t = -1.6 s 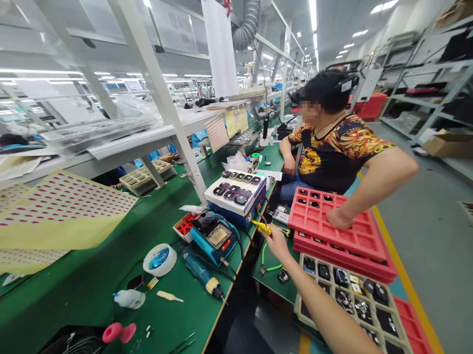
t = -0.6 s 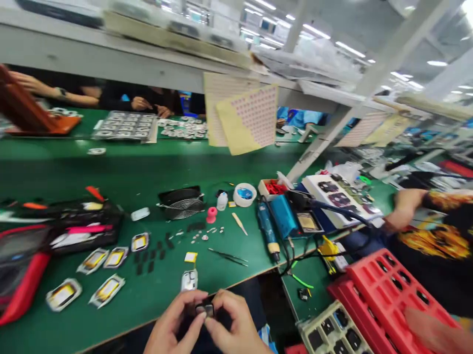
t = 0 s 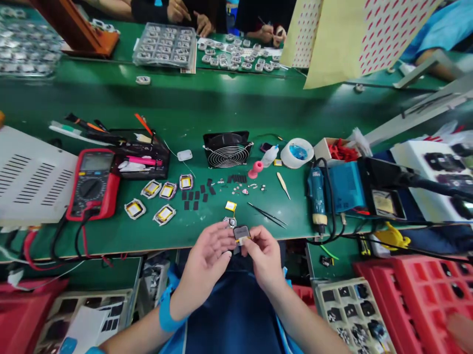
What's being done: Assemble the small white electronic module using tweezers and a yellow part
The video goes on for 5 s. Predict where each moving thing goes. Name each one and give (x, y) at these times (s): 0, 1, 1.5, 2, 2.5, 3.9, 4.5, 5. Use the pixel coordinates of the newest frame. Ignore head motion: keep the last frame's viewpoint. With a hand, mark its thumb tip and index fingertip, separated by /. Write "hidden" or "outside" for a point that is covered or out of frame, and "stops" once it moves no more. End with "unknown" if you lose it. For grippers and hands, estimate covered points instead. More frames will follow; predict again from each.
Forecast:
white watch module with wired yellow battery: (231, 223) (231, 223) (231, 223) (231, 223) (231, 226) (239, 239) (241, 249) (241, 251)
small black display screen: (242, 234) (249, 258) (240, 270) (244, 263) (260, 245) (257, 264) (247, 253) (248, 253)
left hand: (234, 249)/(228, 225) (246, 259)/(247, 231) (241, 268)/(246, 240) (235, 259)/(238, 236) (230, 234)/(234, 220) (234, 240)/(240, 227) (241, 252)/(245, 235) (239, 253)/(244, 237)
right hand: (241, 237)/(248, 244) (251, 264)/(249, 266) (245, 276)/(241, 275) (245, 275)/(243, 263) (252, 256)/(254, 244) (259, 284)/(257, 261) (255, 267)/(250, 257) (256, 269)/(248, 258)

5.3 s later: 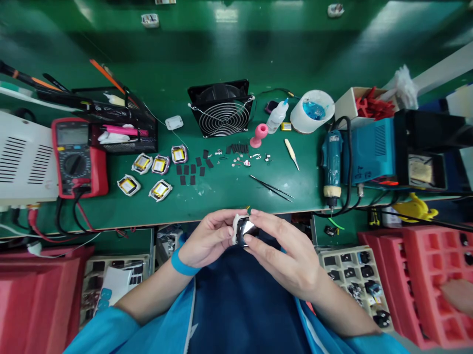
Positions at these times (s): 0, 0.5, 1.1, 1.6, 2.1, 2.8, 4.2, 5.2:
white watch module with wired yellow battery: (237, 228) (238, 230) (237, 231) (236, 236) (235, 241) (233, 247) (249, 219) (260, 225)
small black display screen: (245, 231) (245, 232) (244, 235) (243, 241) (242, 245) (239, 251) (248, 227) (255, 231)
left hand: (236, 232)/(241, 214) (237, 233)/(243, 214) (236, 235)/(243, 216) (236, 242)/(245, 222) (235, 247)/(249, 208) (235, 258)/(253, 210) (241, 229)/(249, 217) (243, 230)/(257, 223)
right hand: (255, 246)/(245, 236) (252, 247)/(244, 239) (250, 249)/(242, 241) (251, 254)/(240, 245) (248, 257)/(238, 251) (248, 263)/(238, 256) (262, 234)/(256, 221) (281, 201)/(279, 189)

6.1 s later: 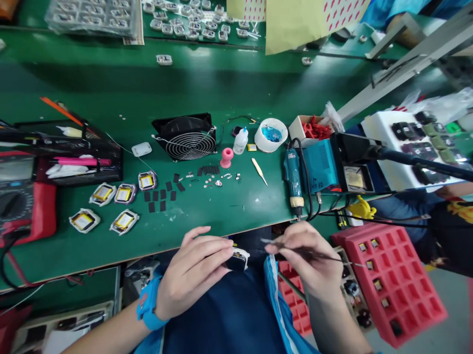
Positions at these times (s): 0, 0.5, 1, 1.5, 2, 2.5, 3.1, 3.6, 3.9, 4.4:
white watch module with wired yellow battery: (239, 255) (241, 259) (243, 262) (242, 261) (241, 262) (241, 262) (238, 258) (231, 255) (232, 257) (228, 268)
small black display screen: (236, 264) (238, 270) (239, 272) (239, 271) (238, 273) (238, 271) (235, 266) (230, 263) (231, 265) (225, 263)
black tweezers: (302, 252) (290, 293) (293, 293) (290, 292) (290, 302) (326, 299) (266, 264) hidden hidden hidden
left hand: (225, 262)/(232, 255) (225, 266)/(236, 262) (226, 268)/(235, 263) (226, 267)/(235, 262) (225, 267)/(235, 264) (222, 266)/(237, 262) (223, 268)/(232, 252) (224, 260)/(228, 256) (225, 261)/(230, 258) (229, 272)/(233, 272)
right hand: (280, 248)/(283, 247) (275, 292)/(260, 288) (275, 294)/(261, 290) (271, 295)/(260, 293) (270, 295)/(257, 295) (304, 292)/(282, 287) (240, 264)/(244, 267) (240, 265)/(240, 265) (239, 264)/(242, 270) (233, 270)/(231, 274)

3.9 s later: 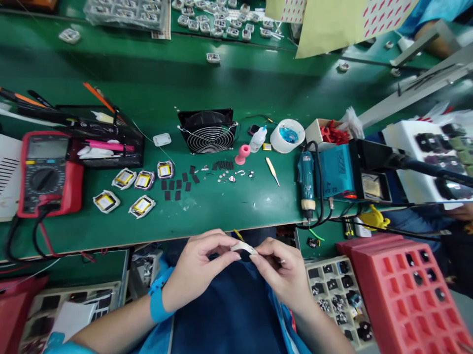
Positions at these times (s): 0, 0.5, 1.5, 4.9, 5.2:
white watch module with wired yellow battery: (245, 248) (241, 258) (227, 240) (224, 249) (240, 226)
small black display screen: (244, 256) (238, 253) (227, 248) (225, 252) (238, 229)
left hand: (238, 251)/(244, 249) (241, 262)/(245, 262) (227, 246)/(226, 242) (220, 253)/(211, 274) (239, 240)/(234, 221)
right hand: (252, 255)/(254, 262) (246, 260)/(243, 264) (229, 241)/(232, 249) (230, 248)/(221, 239) (242, 231)/(240, 230)

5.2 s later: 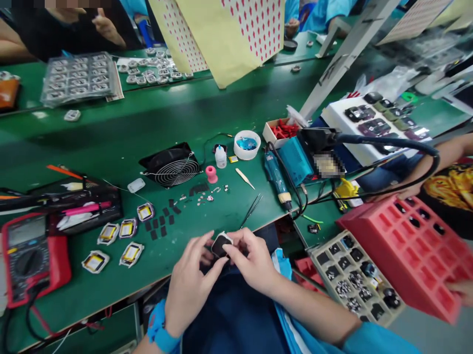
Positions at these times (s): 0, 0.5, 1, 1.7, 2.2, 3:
white watch module with wired yellow battery: (222, 243) (217, 254) (219, 256) (196, 239) (200, 240) (198, 243)
left hand: (224, 256)/(218, 240) (212, 261)/(217, 237) (211, 260)/(219, 239) (192, 241)/(195, 235) (196, 238)/(201, 235) (187, 241)/(194, 236)
right hand: (223, 247)/(224, 246) (224, 278)/(222, 243) (232, 260)/(229, 254) (223, 235)/(213, 225) (211, 248)/(201, 245) (211, 252)/(201, 247)

